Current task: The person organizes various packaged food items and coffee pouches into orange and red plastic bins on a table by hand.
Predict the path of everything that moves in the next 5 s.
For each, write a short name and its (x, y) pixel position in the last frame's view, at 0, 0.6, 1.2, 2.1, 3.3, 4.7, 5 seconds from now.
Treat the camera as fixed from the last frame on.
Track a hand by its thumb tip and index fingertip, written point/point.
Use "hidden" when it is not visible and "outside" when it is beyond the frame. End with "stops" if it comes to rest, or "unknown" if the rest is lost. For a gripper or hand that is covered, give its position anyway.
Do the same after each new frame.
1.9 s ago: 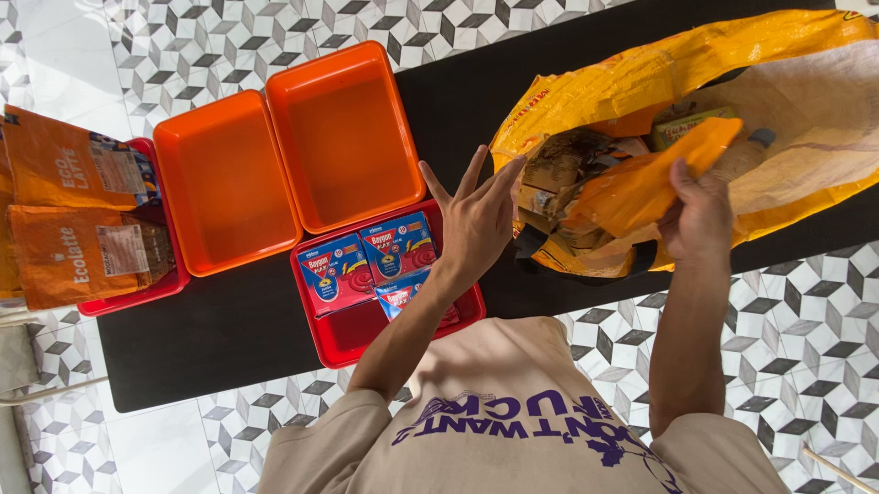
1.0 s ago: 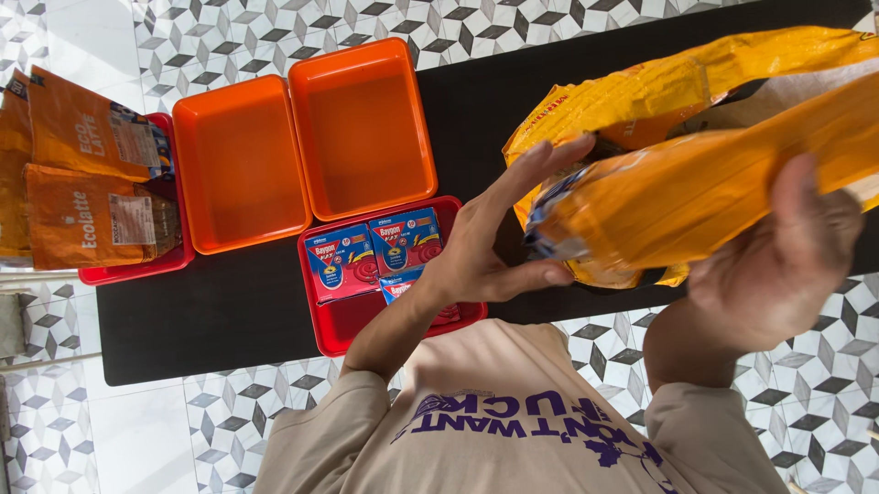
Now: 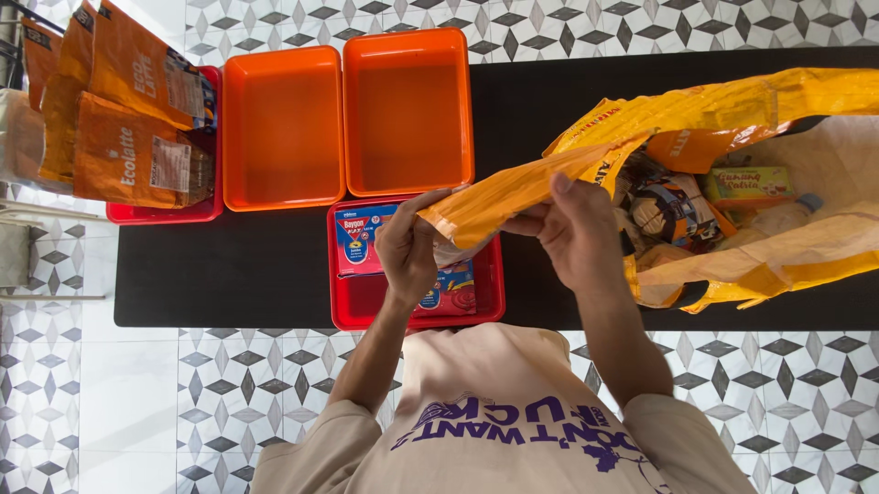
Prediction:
orange Eco Latte coffee pouch: (511, 199) (465, 231) (426, 216) (360, 218) (327, 230) (259, 168) (263, 111)
left hand: (427, 209)/(442, 191) (388, 211)/(397, 216) (331, 215)/(353, 216) (230, 218)/(261, 233) (209, 246)/(214, 216) (162, 178)/(153, 149) (182, 127)/(174, 98)
right hand: (566, 180)/(527, 174) (504, 199)/(511, 195) (450, 189)/(460, 186) (386, 238)/(381, 225) (354, 222)/(349, 206) (234, 235)/(270, 183) (243, 180)/(261, 136)

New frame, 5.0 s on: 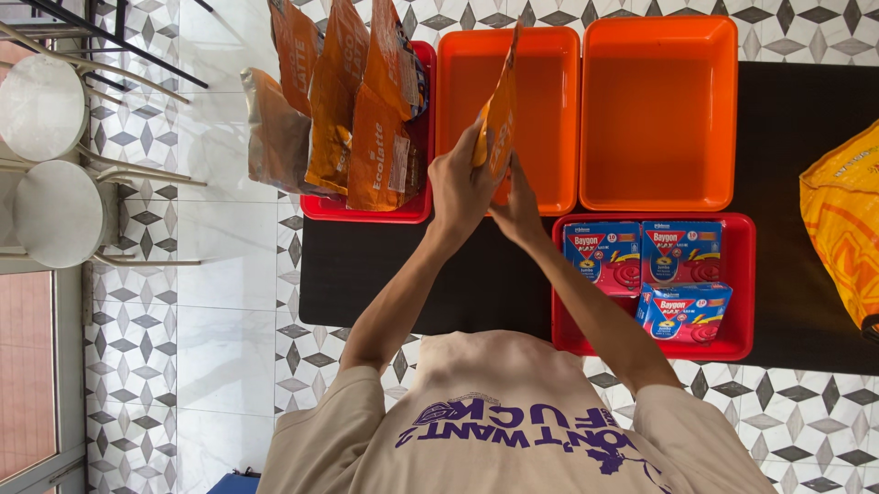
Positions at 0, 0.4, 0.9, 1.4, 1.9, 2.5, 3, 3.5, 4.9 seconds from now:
orange Eco Latte coffee pouch: (501, 117) (491, 55) (475, 45) (474, 43) (468, 57) stops
left hand: (479, 152)/(483, 116) (472, 80)/(473, 43) (459, 54)/(459, 29) (468, 42)/(455, 16) (489, 164)/(476, 132) (470, 233)/(480, 206) (468, 227)/(478, 208) stops
right hand: (471, 198)/(502, 149) (478, 120)/(508, 70) (469, 103)/(497, 50) (470, 100)/(503, 51) (524, 183)/(534, 164) (537, 229)/(535, 209) (534, 237)/(535, 212) (533, 239)/(534, 211) (594, 214)/(592, 202)

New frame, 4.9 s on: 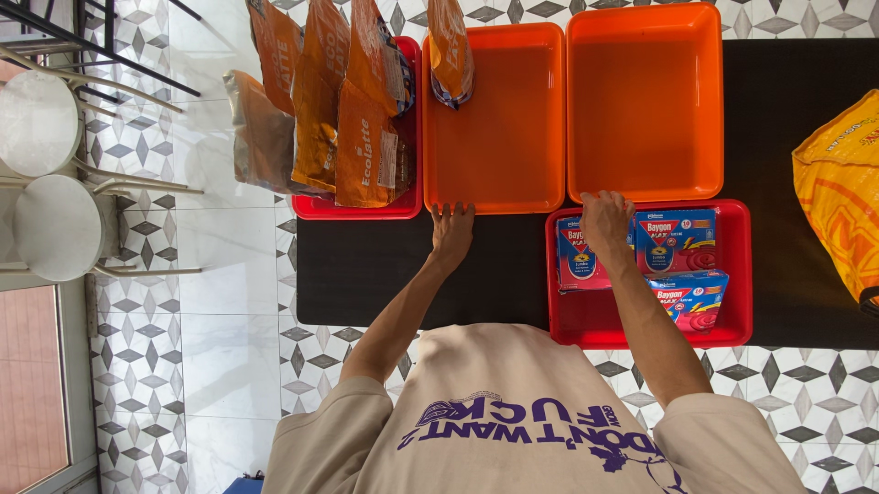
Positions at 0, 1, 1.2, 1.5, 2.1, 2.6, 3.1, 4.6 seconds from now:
orange Eco Latte coffee pouch: (449, 55) (448, 46) (445, 41) (444, 41) (447, 36) (451, 49) stops
left hand: (464, 224)/(468, 205) (484, 108)/(483, 80) (472, 108)/(477, 80) (474, 106)/(473, 84) (478, 111)/(485, 86) (496, 207)/(482, 184) (474, 232)/(471, 205) (567, 263)/(543, 231)
right hand: (585, 207)/(583, 195) (553, 164)/(559, 122) (555, 165)/(559, 122) (555, 165)/(560, 122) (553, 168)/(561, 123) (535, 198)/(545, 167) (519, 236)/(517, 206) (717, 270)/(749, 247)

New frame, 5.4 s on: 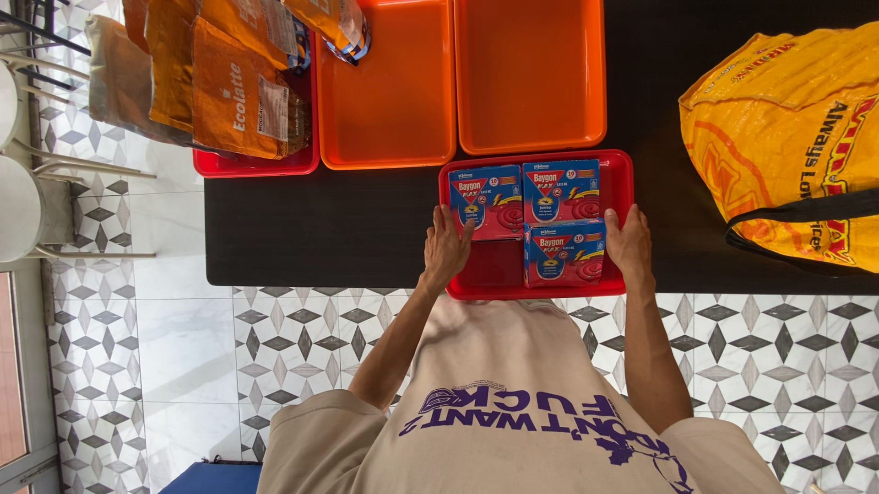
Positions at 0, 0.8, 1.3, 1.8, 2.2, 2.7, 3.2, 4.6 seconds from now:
left hand: (472, 223)/(442, 207) (516, 173)/(497, 146) (515, 173)/(495, 151) (510, 173)/(489, 150) (504, 166)/(474, 131) (495, 195)/(466, 155) (555, 208)/(524, 158) outside
right hand: (609, 211)/(636, 207) (542, 165)/(553, 139) (540, 169)/(549, 146) (542, 171)/(555, 142) (559, 177)/(588, 136) (564, 212)/(603, 173) (638, 220)/(680, 184) (846, 270)/(861, 221)

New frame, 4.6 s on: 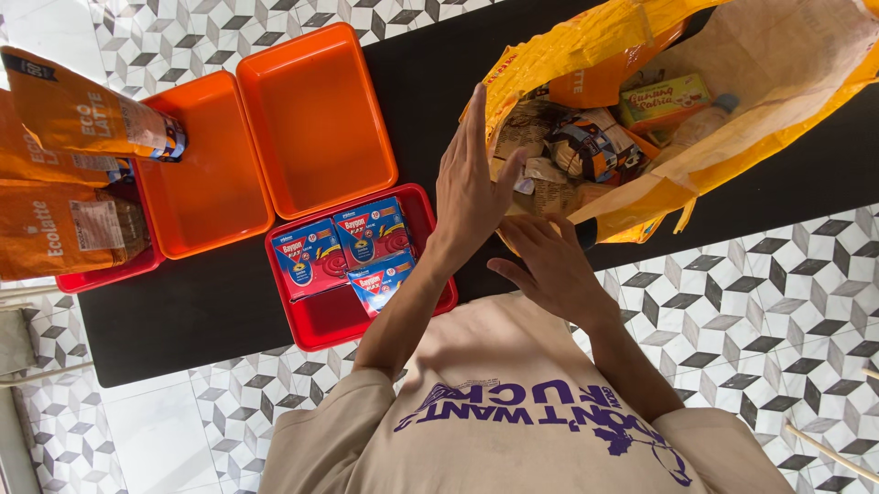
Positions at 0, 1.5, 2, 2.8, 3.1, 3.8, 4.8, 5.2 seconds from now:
orange Eco Latte vanilla pouch: (602, 82) (603, 109) (671, 82) (442, 172) (381, 176) (271, 208) (198, 248) (247, 255)
left hand: (521, 153)/(477, 92) (495, 111)/(489, 81) (528, 137)/(506, 76) (381, 227)/(343, 209) (349, 239)/(320, 224) (262, 264)/(269, 248) (180, 282)/(186, 252) (192, 276)/(199, 247)
right hand: (490, 266)/(497, 221) (617, 104)/(618, 91) (706, 85)/(739, 42) (483, 183)/(505, 100) (410, 170)/(432, 94) (383, 190)/(421, 126) (323, 261)/(316, 212) (347, 276)/(339, 266)

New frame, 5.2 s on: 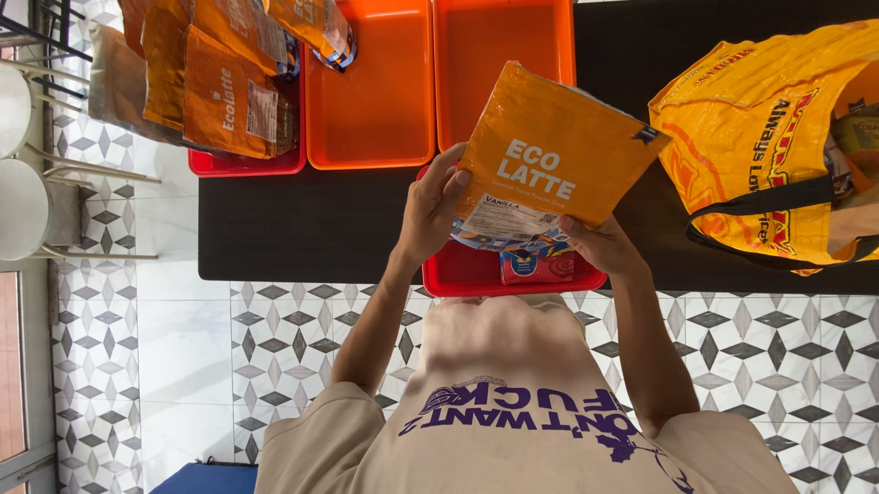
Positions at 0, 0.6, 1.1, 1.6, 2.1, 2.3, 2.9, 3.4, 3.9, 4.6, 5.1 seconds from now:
orange Eco Latte vanilla pouch: (547, 165) (619, 143) (620, 130) (512, 110) (423, 108) (407, 104) (395, 80) outside outside outside outside
left hand: (464, 174)/(469, 146) (458, 199)/(416, 164) (441, 192)/(395, 158) (336, 169)/(290, 132) (271, 162)/(233, 125) (264, 160)/(227, 123) (344, 157)/(283, 69) (346, 59)/(318, 4) (347, 32)/outside outside (340, 23)/(343, 9)
right hand: (570, 222)/(557, 210) (603, 204)/(594, 186) (601, 195)/(595, 171) (491, 176)/(493, 153) (401, 168)/(415, 144) (386, 167)/(398, 145) (378, 136)/(383, 127) (341, 106)/(356, 65) (365, 100)/(389, 78) (372, 59)/(394, 34) (355, 74)/(365, 40)

